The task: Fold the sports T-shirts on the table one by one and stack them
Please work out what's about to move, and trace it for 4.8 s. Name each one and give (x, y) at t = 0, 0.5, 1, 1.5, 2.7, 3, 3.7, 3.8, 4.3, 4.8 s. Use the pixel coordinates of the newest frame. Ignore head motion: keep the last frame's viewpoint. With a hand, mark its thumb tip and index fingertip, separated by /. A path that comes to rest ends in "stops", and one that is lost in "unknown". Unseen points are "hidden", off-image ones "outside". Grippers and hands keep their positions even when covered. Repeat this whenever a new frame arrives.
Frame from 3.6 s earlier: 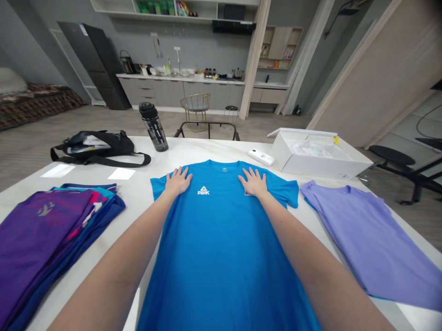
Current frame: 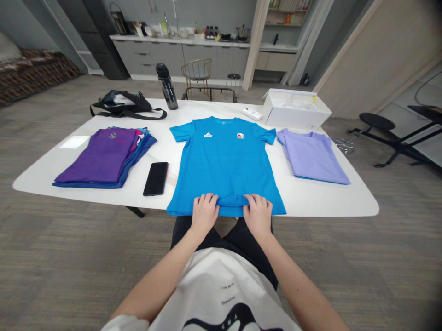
left hand: (216, 205)/(219, 198) (172, 208)/(175, 198) (161, 210)/(166, 201) (159, 210)/(164, 202) (174, 188)/(178, 186) (177, 135)/(177, 131) (186, 122)/(180, 125) (184, 121)/(178, 124) (196, 125)/(195, 123) (209, 124)/(204, 121)
right hand: (248, 204)/(244, 196) (263, 205)/(260, 200) (272, 207)/(268, 200) (287, 210)/(282, 201) (277, 188)/(276, 190) (267, 143)/(268, 142) (273, 130)/(275, 130) (275, 129)/(275, 129) (256, 121)/(256, 119) (237, 123)/(244, 121)

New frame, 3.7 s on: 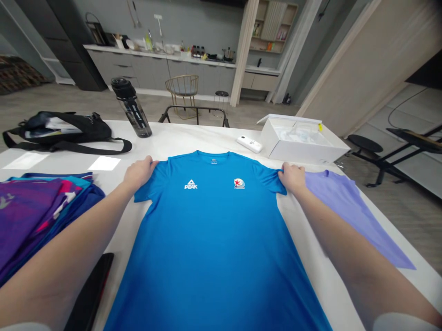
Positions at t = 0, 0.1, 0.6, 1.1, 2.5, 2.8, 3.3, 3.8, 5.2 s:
bright blue sports T-shirt: (215, 230) (215, 230) (212, 230) (213, 223) stops
left hand: (157, 162)/(149, 165) (155, 161)/(146, 163) (173, 166)/(172, 162) (193, 163)/(186, 155) (171, 162)/(168, 152) (172, 164)/(170, 157) (171, 164)/(169, 157) (172, 165)/(170, 157) (178, 170)/(173, 161)
right hand: (281, 170)/(283, 170) (284, 170)/(283, 168) (260, 162)/(259, 157) (233, 160)/(240, 155) (256, 171)/(265, 164) (267, 167)/(268, 162) (269, 167)/(275, 166) (282, 160)/(281, 161) (256, 170)/(260, 164)

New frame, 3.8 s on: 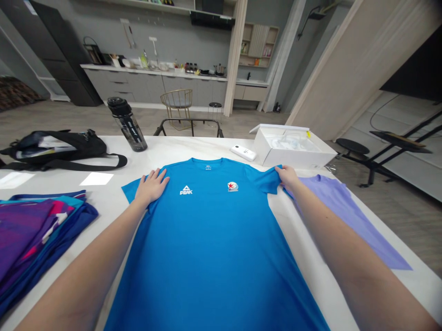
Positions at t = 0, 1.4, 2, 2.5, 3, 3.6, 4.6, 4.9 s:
left hand: (168, 178)/(166, 170) (174, 183)/(169, 173) (163, 175)/(164, 168) (159, 177)/(160, 172) (155, 179)/(147, 173) (151, 177)/(140, 172) unknown
right hand: (275, 168)/(275, 169) (251, 178)/(255, 172) (255, 175)/(259, 168) (245, 176)/(248, 167) unknown

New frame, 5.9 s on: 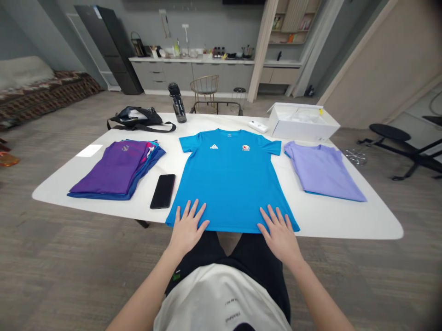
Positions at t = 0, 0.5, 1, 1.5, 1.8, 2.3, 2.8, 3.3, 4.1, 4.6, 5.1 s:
bright blue sports T-shirt: (231, 175) (231, 175) (231, 175) (222, 185) (221, 186) (226, 185) (219, 185) (221, 185) (217, 178) stops
left hand: (207, 221)/(206, 204) (191, 231)/(186, 215) (271, 193)/(276, 187) (280, 162)/(276, 158) (281, 173)/(280, 170) (273, 169)/(277, 167) (247, 164)/(248, 160) (242, 172)/(242, 165) (252, 175)/(246, 181) (243, 183)/(242, 183) (252, 196)/(251, 194)
right hand: (259, 225)/(260, 209) (273, 239)/(279, 221) (274, 169)/(272, 167) (276, 144)/(280, 140) (274, 145)/(276, 144) (274, 130)/(271, 131) (238, 123)/(238, 123) (230, 135)/(229, 135) (238, 156)/(234, 153) stops

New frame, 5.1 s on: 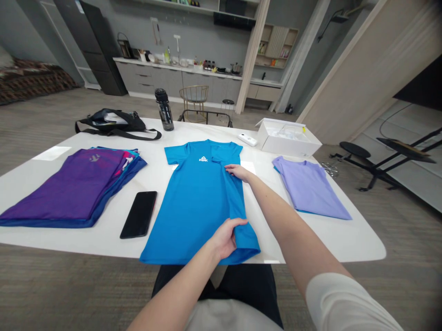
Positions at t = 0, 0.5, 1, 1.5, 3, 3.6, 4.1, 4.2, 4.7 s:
left hand: (247, 221)/(244, 217) (242, 249)/(239, 246) (237, 256)/(231, 261) (245, 244)/(243, 261) (240, 263)/(225, 240) (229, 265)/(217, 244) (226, 268)/(217, 248) (227, 268)/(222, 249) (231, 266)/(232, 250)
right hand: (227, 171)/(223, 168) (226, 171)/(222, 169) (232, 167)/(229, 166) (228, 172)/(227, 169) (228, 179)/(228, 174) (226, 187)/(226, 180) stops

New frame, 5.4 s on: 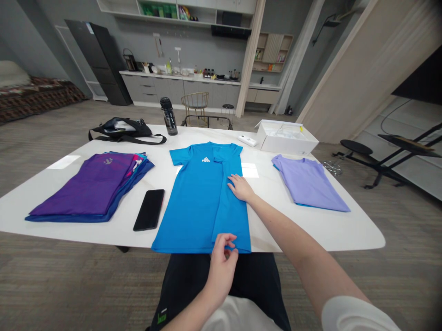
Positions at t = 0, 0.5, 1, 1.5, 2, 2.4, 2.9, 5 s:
black smartphone: (149, 209) (149, 209) (149, 209) (139, 196) stops
left hand: (234, 248)/(236, 240) (261, 210)/(265, 204) (246, 167)/(248, 165) (217, 162)/(219, 162) (214, 173)/(217, 174) (201, 191)/(207, 190) (188, 186)/(192, 181) (188, 154)/(184, 144)
right hand: (228, 184)/(228, 177) (228, 184)/(228, 177) (229, 183)/(227, 178) (228, 184)/(227, 177) (228, 183)/(226, 177) (228, 183)/(227, 177) (230, 184)/(228, 179) (190, 140)/(189, 142)

